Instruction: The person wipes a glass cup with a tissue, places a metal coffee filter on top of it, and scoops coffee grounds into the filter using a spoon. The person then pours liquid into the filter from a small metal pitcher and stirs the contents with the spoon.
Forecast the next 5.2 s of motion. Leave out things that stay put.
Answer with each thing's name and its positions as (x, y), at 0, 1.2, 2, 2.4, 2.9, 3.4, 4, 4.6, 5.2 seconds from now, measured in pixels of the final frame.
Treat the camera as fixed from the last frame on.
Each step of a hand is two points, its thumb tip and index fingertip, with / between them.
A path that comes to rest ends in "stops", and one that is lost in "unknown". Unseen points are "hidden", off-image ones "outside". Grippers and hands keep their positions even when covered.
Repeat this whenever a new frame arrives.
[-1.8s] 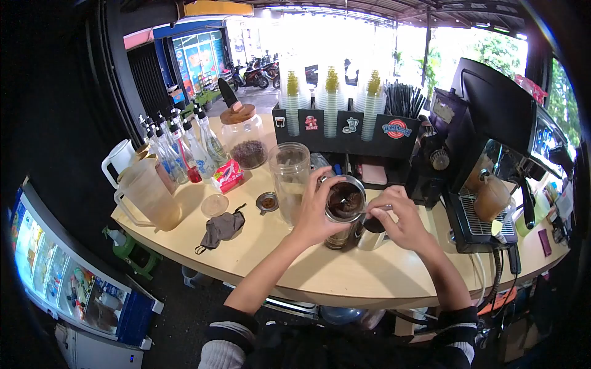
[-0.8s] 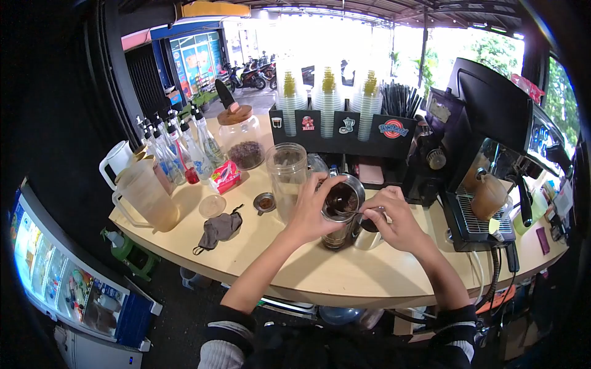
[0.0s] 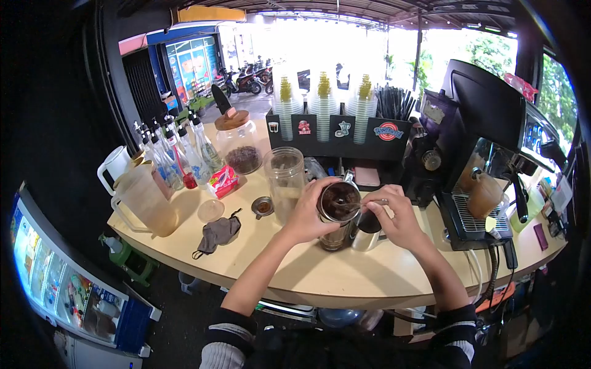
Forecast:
metal spoon: (366, 203) (360, 196) (357, 196) (357, 192) (356, 195) (352, 185) (315, 183) (307, 183) (308, 182)
small metal pitcher: (367, 232) (367, 232) (367, 232) (367, 232) (367, 232) (367, 232) (373, 228) (374, 191) (363, 168)
left hand: (339, 223)/(336, 180) (335, 220)/(340, 179) (337, 222)/(341, 180) (343, 218)/(333, 174) (346, 221)/(334, 183) (343, 196)/(338, 192) (308, 180)/(308, 178) (297, 178)/(298, 179) (298, 180)/(299, 177)
right hand: (368, 209)/(364, 205) (363, 195)/(366, 194) (362, 197)/(358, 197) (372, 186)/(365, 188) (362, 184)/(361, 189) (368, 201)/(370, 188) (391, 227)/(393, 233) (393, 180)/(402, 183) (367, 162)/(380, 163)

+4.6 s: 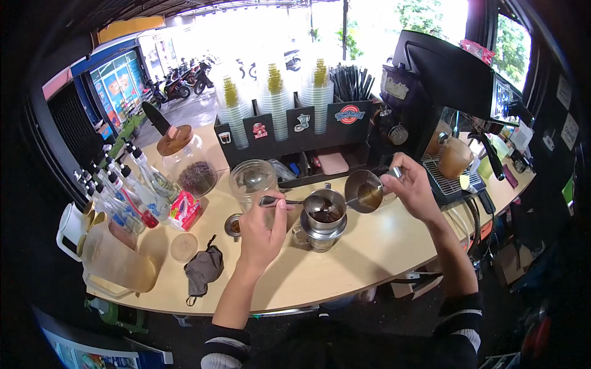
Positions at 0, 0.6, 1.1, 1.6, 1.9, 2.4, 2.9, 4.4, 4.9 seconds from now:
metal spoon: (294, 202) (294, 201) (295, 200) (284, 193) (280, 196) (272, 200) (275, 200) (302, 208) (333, 215)
small metal pitcher: (366, 191) (351, 172) (349, 171) (356, 171) (357, 169) (341, 165) (343, 176) (363, 211) (363, 203)
left hand: (281, 201)/(281, 200) (282, 202)/(282, 197) (283, 201)/(283, 195) (271, 195)/(270, 189) (267, 198)/(267, 191) (259, 201)/(259, 195) (262, 202)/(262, 196) (295, 209)/(296, 202) (333, 222)/(337, 212)
right hand: (384, 176)/(393, 177) (356, 164)/(369, 163) (352, 162)/(364, 156) (361, 161)/(372, 156) (362, 158)/(374, 155) (347, 153)/(358, 148) (348, 166)/(361, 160) (381, 203)/(386, 208) (345, 227)/(341, 204)

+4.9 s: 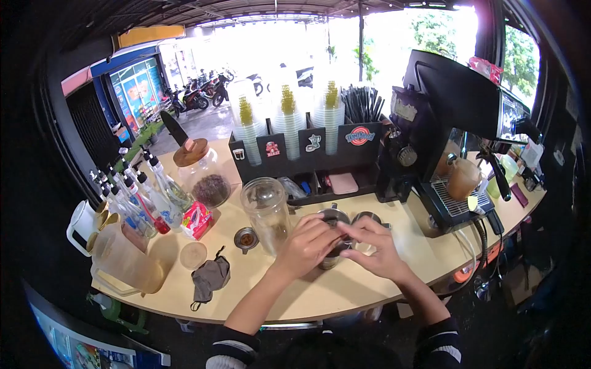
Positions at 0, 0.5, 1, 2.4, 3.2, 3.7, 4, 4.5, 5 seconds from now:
metal spoon: (336, 234) (344, 234) (341, 238) (344, 222) (350, 216) (375, 224) (387, 243) (365, 260) (366, 271)
left hand: (336, 241)/(340, 231) (339, 251)/(321, 216) (339, 248)/(324, 209) (329, 241)/(332, 198) (332, 239)/(330, 197) (331, 239)/(321, 194) (337, 231)/(317, 190) (338, 231)/(311, 195) (342, 240)/(316, 204)
right hand: (347, 245)/(344, 224) (348, 241)/(346, 233) (350, 240)/(346, 233) (343, 217)/(339, 211) (348, 213)/(348, 214) (395, 220)/(388, 221) (404, 241)/(397, 240) (372, 266)/(365, 262) (372, 278)/(367, 266)

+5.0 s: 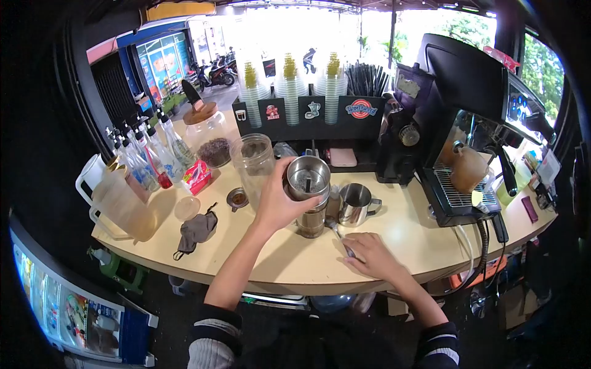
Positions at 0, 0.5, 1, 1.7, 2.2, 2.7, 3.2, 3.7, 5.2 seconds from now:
small metal pitcher: (354, 204) (354, 205) (364, 191) (349, 160) (343, 153) (340, 152) (337, 150) (328, 144) (373, 197)
left hand: (319, 199)/(297, 158) (309, 203)/(297, 161) (310, 201)/(305, 159) (311, 199)/(308, 158) (310, 199)/(305, 157) (313, 201)/(305, 157) (312, 200)/(302, 157) (319, 204)/(300, 160) (310, 190)/(288, 149)
right hand: (353, 254)/(349, 239) (372, 206)/(372, 204) (381, 184)/(386, 187) (360, 151)/(371, 149) (347, 148)/(359, 143) (343, 147)/(354, 138) (341, 144)/(350, 135) (331, 137)/(339, 129) (390, 184)/(394, 188)

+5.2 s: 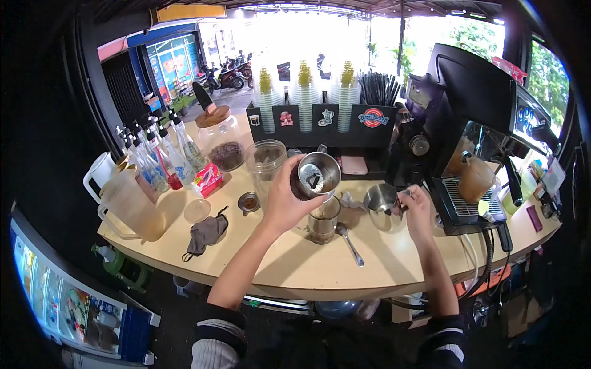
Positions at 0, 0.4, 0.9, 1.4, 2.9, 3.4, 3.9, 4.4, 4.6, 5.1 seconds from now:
metal coffee filter: (317, 176) (321, 181) (321, 192) stops
small metal pitcher: (383, 205) (380, 216) (379, 217) (379, 217) (363, 212) stops
clear plastic jar: (266, 170) (266, 170) (266, 170) (266, 170) (260, 201) (262, 201) (265, 205) (265, 198) (264, 193) (263, 188)
left hand: (324, 197)/(304, 157) (328, 203)/(309, 162) (327, 210)/(310, 172) (317, 215)/(295, 172) (261, 211)/(236, 174) (261, 209)/(239, 175) (263, 217)/(241, 178) (263, 214)/(242, 176) stops
right hand: (400, 193)/(404, 196) (400, 208)/(403, 212) (400, 209)/(404, 215) (404, 207)/(403, 213) (258, 207)/(253, 196) (250, 211)/(251, 197) (247, 214)/(246, 197) (243, 209)/(244, 197) (252, 205)/(253, 195) (260, 194)/(258, 187)

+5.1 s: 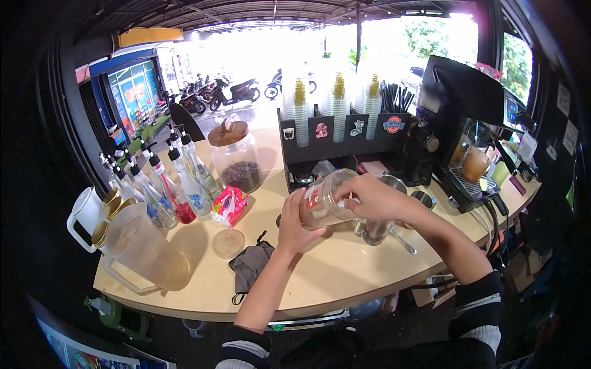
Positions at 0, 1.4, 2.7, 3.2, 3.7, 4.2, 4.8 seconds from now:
clear plastic jar: (327, 201) (317, 194) (312, 198) stops
white plastic spoon: (342, 202) (415, 181) (411, 176) (403, 177) (400, 183) (401, 184) (404, 176)
left hand: (324, 228)/(304, 188) (335, 226)/(309, 200) (330, 229)/(300, 203) stops
right hand: (346, 205)/(338, 199) (432, 187)/(426, 178) (425, 184)/(419, 175) (419, 187)/(413, 175) (416, 195)/(408, 181) (418, 196)/(410, 183) (424, 193)/(416, 177)

